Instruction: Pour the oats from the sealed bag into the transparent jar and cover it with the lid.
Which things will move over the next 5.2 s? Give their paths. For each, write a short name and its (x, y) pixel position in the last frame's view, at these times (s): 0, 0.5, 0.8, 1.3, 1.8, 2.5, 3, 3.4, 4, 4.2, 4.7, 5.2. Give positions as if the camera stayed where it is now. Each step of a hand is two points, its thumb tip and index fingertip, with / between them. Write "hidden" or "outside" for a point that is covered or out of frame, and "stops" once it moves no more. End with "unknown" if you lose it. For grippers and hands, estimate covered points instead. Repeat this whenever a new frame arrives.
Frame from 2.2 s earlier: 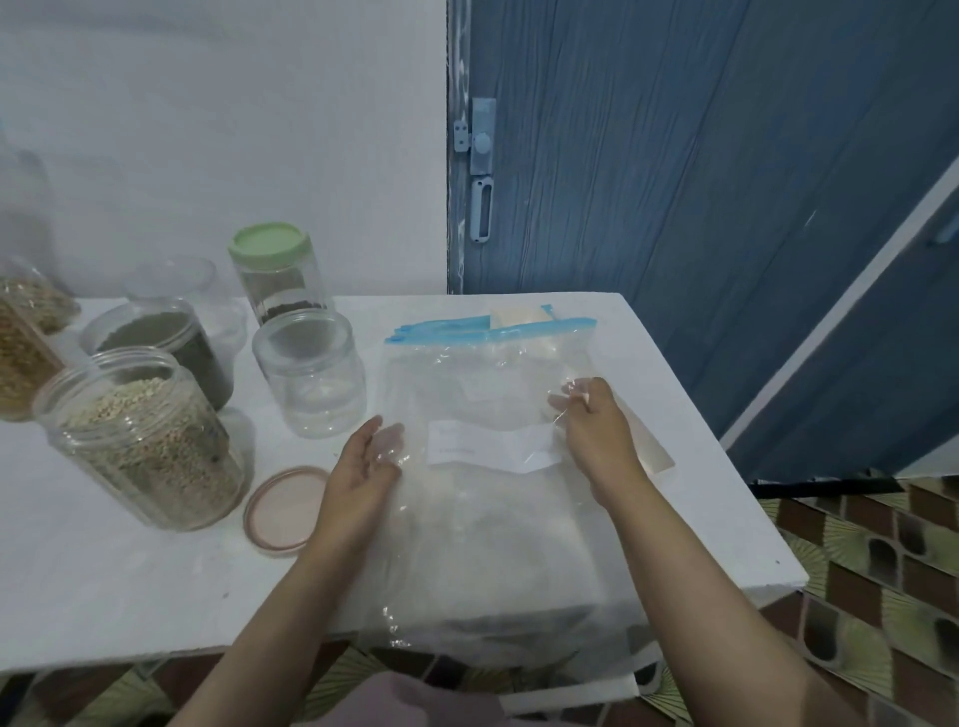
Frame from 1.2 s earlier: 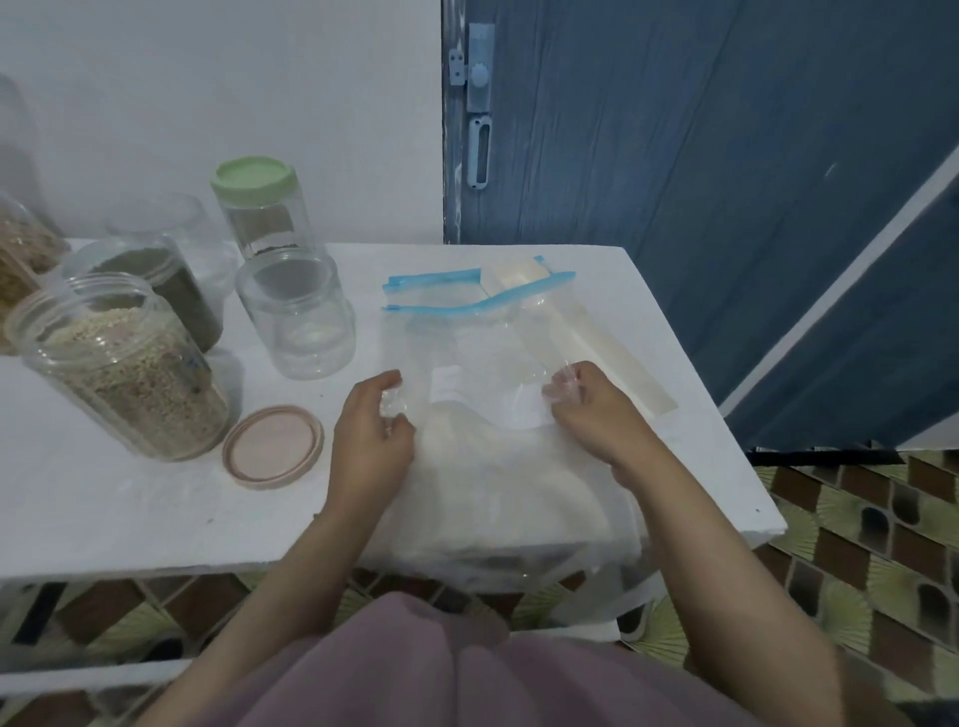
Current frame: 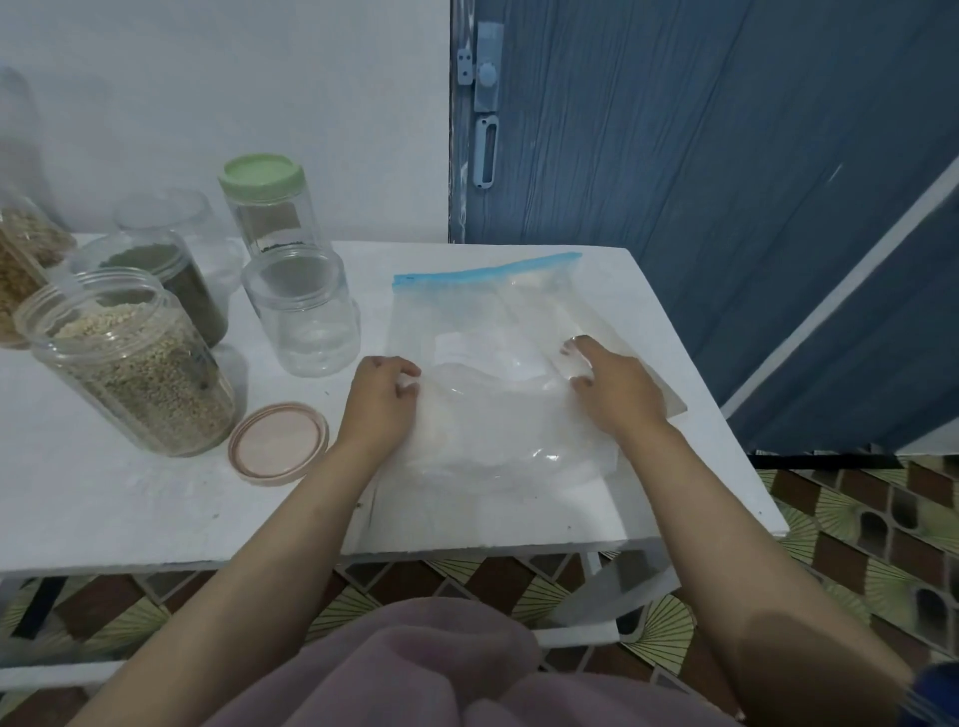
empty clear zip bag with blue seal: (491, 364) (491, 364) (491, 364) (491, 364) (491, 364) (491, 364) (491, 364) (491, 364) (491, 364) (491, 364) (558, 354) (549, 365)
long white plastic tray: (599, 342) (636, 325) (631, 261) (564, 360) (588, 367) (620, 365) (608, 368) (586, 381) (592, 341) (594, 345) (591, 347) (592, 356)
left hand: (404, 386)/(415, 375) (431, 383)/(402, 354) (442, 386)/(421, 378) (486, 408)/(453, 380) (466, 440)/(450, 415) (481, 448)/(450, 407) (476, 438)/(450, 436) (480, 429)/(451, 407) (524, 410)/(499, 383) (515, 410)/(496, 386) (473, 366)/(442, 371) (478, 375)/(460, 356)
right hand: (584, 375)/(566, 346) (616, 343)/(611, 329) (624, 313)/(604, 253) (547, 409)/(535, 352) (572, 438)/(565, 361) (585, 409)/(584, 337) (635, 406)/(653, 370) (632, 412)/(620, 357) (661, 367)/(651, 354) (665, 378)/(652, 357) (652, 384)/(641, 385) (660, 389)/(648, 363)

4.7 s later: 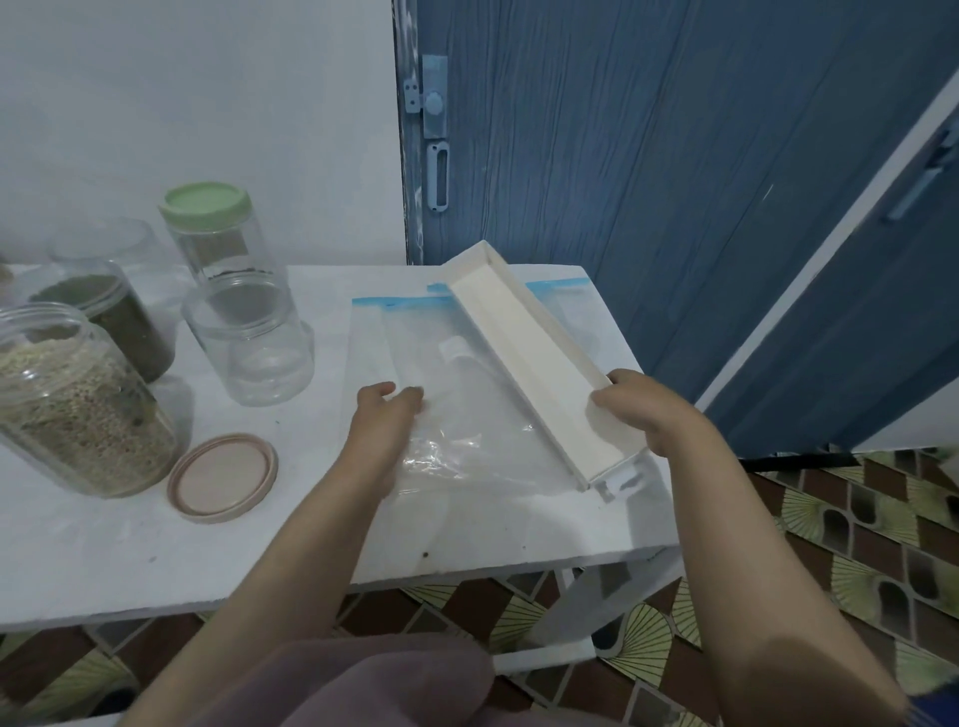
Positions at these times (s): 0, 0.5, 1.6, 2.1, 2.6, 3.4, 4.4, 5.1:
empty clear zip bag with blue seal: (457, 390) (463, 393) (442, 438) (451, 438) (464, 445) (462, 431) (432, 414) (432, 414)
empty clear zip bag with blue seal: (502, 375) (490, 388) (432, 430) (438, 444) (453, 455) (459, 438) hidden hidden
long white plastic tray: (542, 364) (543, 373) (525, 407) (538, 375) (551, 334) (547, 399) (561, 386) (561, 386)
pink round lid: (222, 477) (222, 477) (222, 477) (222, 477) (222, 477) (222, 477) (222, 477) (201, 475)
clear jar of oats: (78, 403) (78, 403) (78, 403) (78, 403) (78, 403) (78, 403) (78, 403) (100, 404)
left hand: (424, 388)/(396, 394) (430, 397)/(411, 379) (386, 479)/(354, 417) (376, 411)/(365, 382) (375, 403)/(390, 445) (412, 436)/(385, 380) (334, 396)/(327, 357) (6, 411)/outside
right hand: (603, 399)/(593, 399) (609, 403)/(598, 378) (583, 440)/(566, 429) (584, 434)/(567, 422) (594, 411)/(575, 393) (598, 437)/(565, 384) (462, 400)/(442, 378) (149, 515)/(219, 436)

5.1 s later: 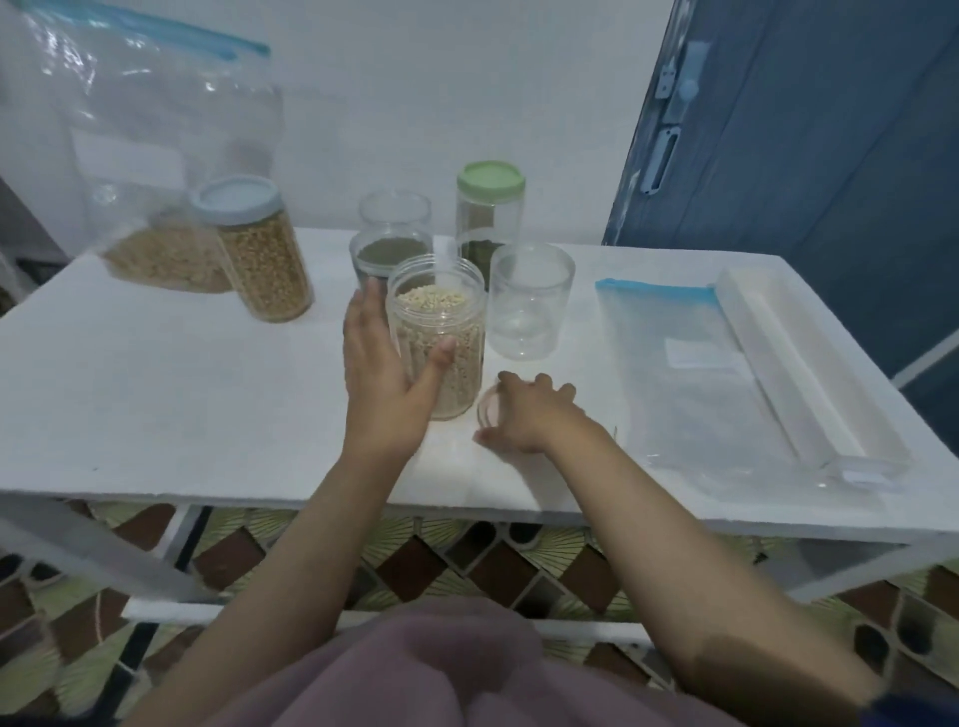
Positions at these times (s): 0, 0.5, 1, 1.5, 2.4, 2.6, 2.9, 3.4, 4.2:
pink round lid: (498, 411) (481, 287) (442, 274) (431, 279) (440, 289) (438, 288) (432, 285) (437, 286) (376, 295)
clear jar of oats: (441, 342) (433, 342) (435, 346) (437, 351) (442, 355) (443, 354) (438, 355) (438, 354) (386, 363)
left hand: (449, 335)/(372, 278) (419, 312)/(391, 257) (430, 347)/(422, 277) (416, 343)/(423, 280) (415, 343)/(420, 280) (419, 342)/(420, 281) (414, 344)/(421, 281) (416, 330)/(426, 268) (320, 318)/(317, 274)
right hand: (473, 437)/(504, 380) (431, 331)/(490, 238) (426, 306)/(455, 273) (429, 318)/(427, 288) (481, 267)/(477, 263) (475, 280)/(473, 273) (434, 308)/(441, 292) (450, 305)/(447, 290) (374, 320)/(393, 299)

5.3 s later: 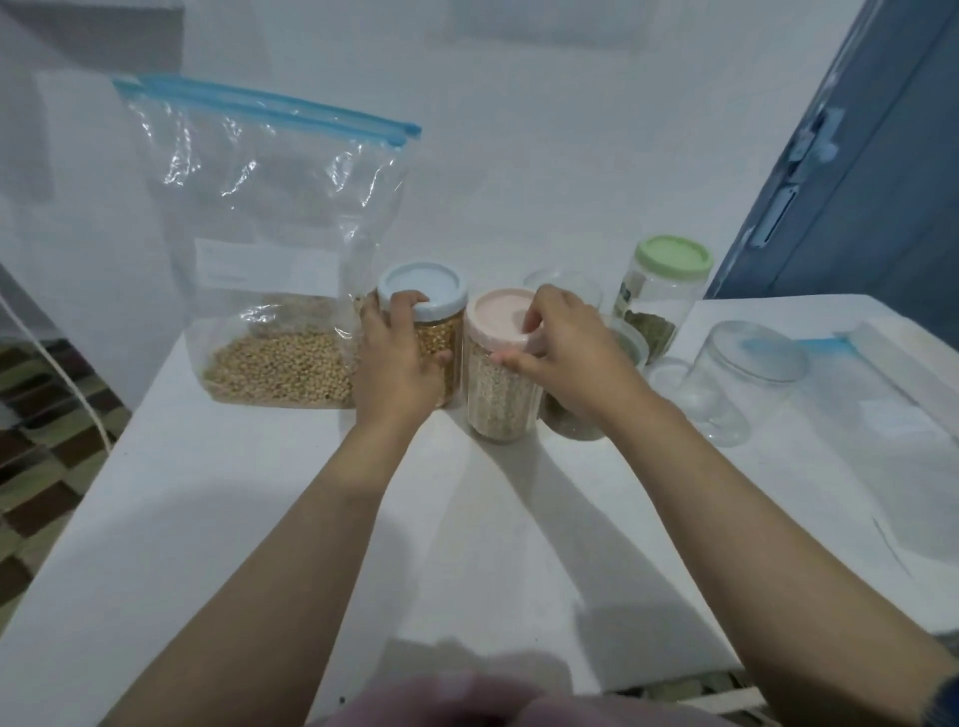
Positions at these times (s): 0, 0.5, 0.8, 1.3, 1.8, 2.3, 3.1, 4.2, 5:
pink round lid: (503, 316) (481, 262) (489, 242) (499, 230) (503, 215) (503, 215) (510, 215) stops
clear jar of oats: (502, 378) (483, 321) (487, 301) (495, 286) (498, 272) (497, 271) (520, 256) (518, 256) (507, 267)
blue-lidded jar of yellow grains: (426, 333) (412, 290) (424, 276) (434, 266) (437, 254) stops
tall green-lidded jar: (656, 300) (656, 300) (656, 300) (656, 300) (656, 300) (656, 300) (639, 295) (566, 246) (570, 256)
short clear jar of green beans: (584, 397) (584, 397) (584, 397) (584, 397) (584, 397) (584, 397) (584, 397) (584, 397) (589, 376)
left hand: (442, 353)/(418, 300) (424, 313)/(406, 263) (436, 297)/(417, 248) (450, 285)/(427, 239) (455, 271)/(429, 229) (461, 277)/(432, 214) (513, 254)/(511, 218) (511, 259)/(506, 222) (620, 388)/(577, 335)
right hand: (490, 354)/(527, 329) (470, 291)/(503, 269) (474, 265)/(511, 245) (484, 249)/(520, 234) (489, 234)/(518, 223) (507, 232)/(520, 216) (627, 254)/(644, 218) (581, 223)/(600, 188) (627, 310)/(611, 301)

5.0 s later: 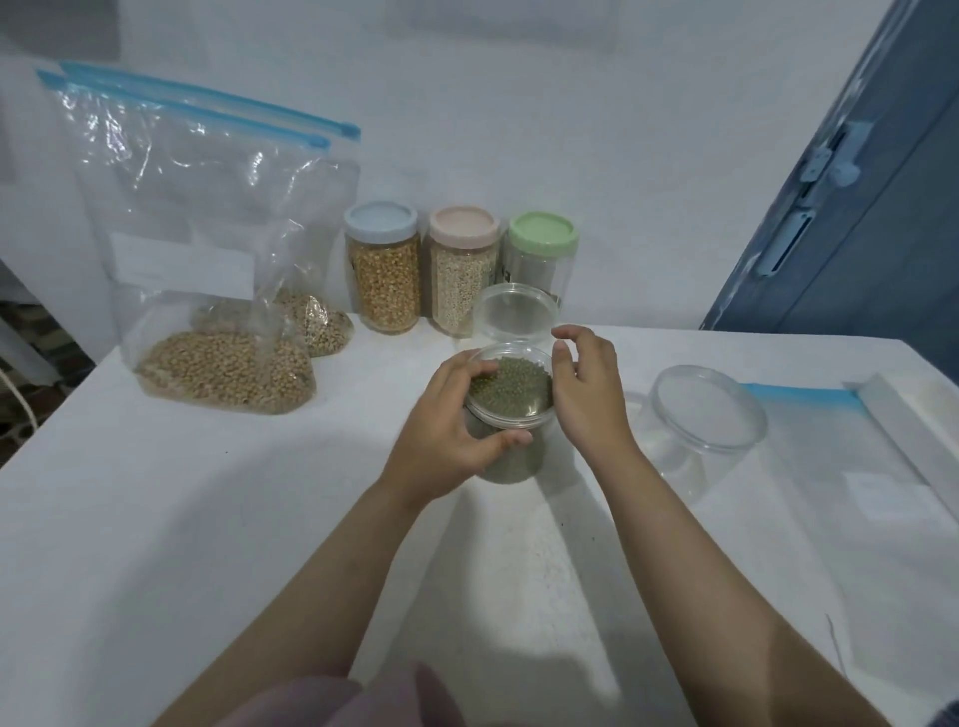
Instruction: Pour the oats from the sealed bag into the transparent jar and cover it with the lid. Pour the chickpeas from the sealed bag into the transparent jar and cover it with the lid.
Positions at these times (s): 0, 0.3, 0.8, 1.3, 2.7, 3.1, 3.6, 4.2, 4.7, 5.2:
short clear jar of green beans: (508, 412) (448, 395) (407, 338) (386, 334) stops
empty transparent jar: (514, 330) (512, 338) (496, 332) (480, 387) (429, 483) (426, 486) (429, 473) (426, 474) (418, 480) (418, 480)
transparent round lid: (515, 312) (511, 311) (495, 299) (475, 347) (405, 458) (391, 470) (514, 414) (526, 514) stops
left hand: (529, 433)/(498, 366) (463, 411)/(430, 355) (429, 338)/(385, 303) (404, 386)/(354, 338) (411, 543)/(408, 425) (409, 545)/(405, 425) (417, 547)/(395, 427) (405, 524)/(352, 403) (126, 275)/(94, 247) (98, 216)/(69, 208)
right hand: (563, 342)/(551, 329) (532, 326)/(533, 303) (465, 316)/(484, 287) (437, 364)/(447, 337) (452, 476)/(490, 416) (382, 536)/(413, 400) (554, 370)/(547, 385) (534, 435)/(514, 425) (266, 257)/(254, 241) (266, 231)/(325, 224)

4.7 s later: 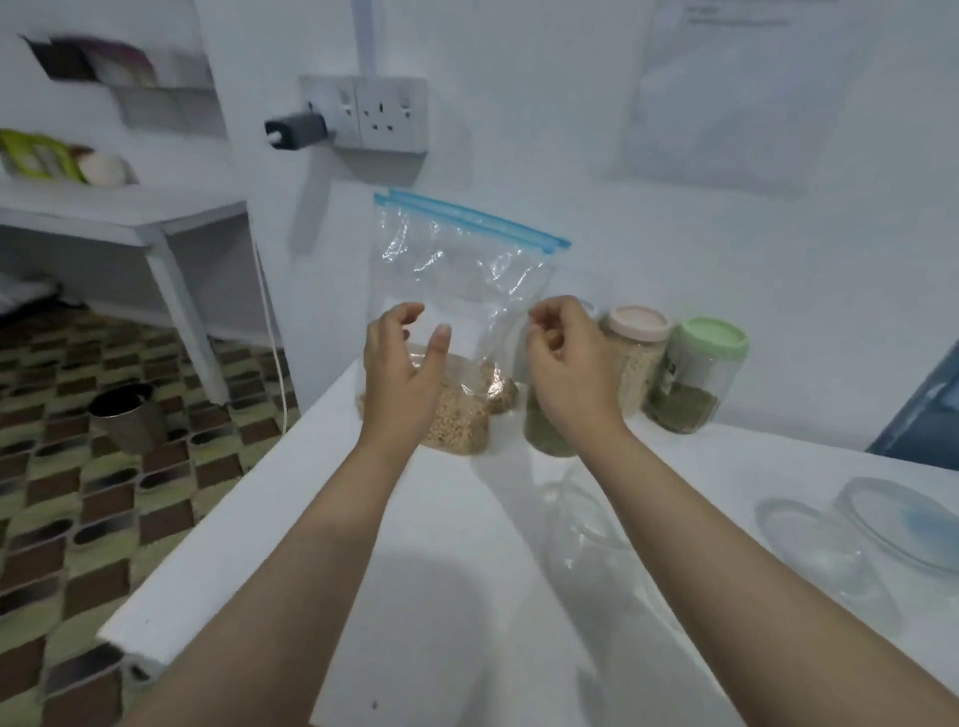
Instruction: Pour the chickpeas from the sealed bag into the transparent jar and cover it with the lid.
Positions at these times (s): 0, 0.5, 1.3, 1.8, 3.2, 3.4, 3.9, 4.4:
zip bag of chickpeas: (450, 330) (438, 325) (405, 388) (377, 396) (388, 405) (405, 405) (434, 415) (380, 349)
left hand: (441, 327)/(425, 307) (384, 285)/(359, 277) (323, 283)/(322, 291) (315, 287)/(238, 241) (347, 267)/(363, 276) (340, 271)/(352, 279) (342, 294)/(355, 307) (285, 166)/(279, 170)
right hand: (534, 327)/(528, 315) (494, 308)/(532, 307) (512, 320)/(517, 318) (527, 306)/(507, 305) (545, 313)/(527, 308) (588, 331)/(571, 325) (622, 361)/(616, 347) (574, 287)/(571, 302)

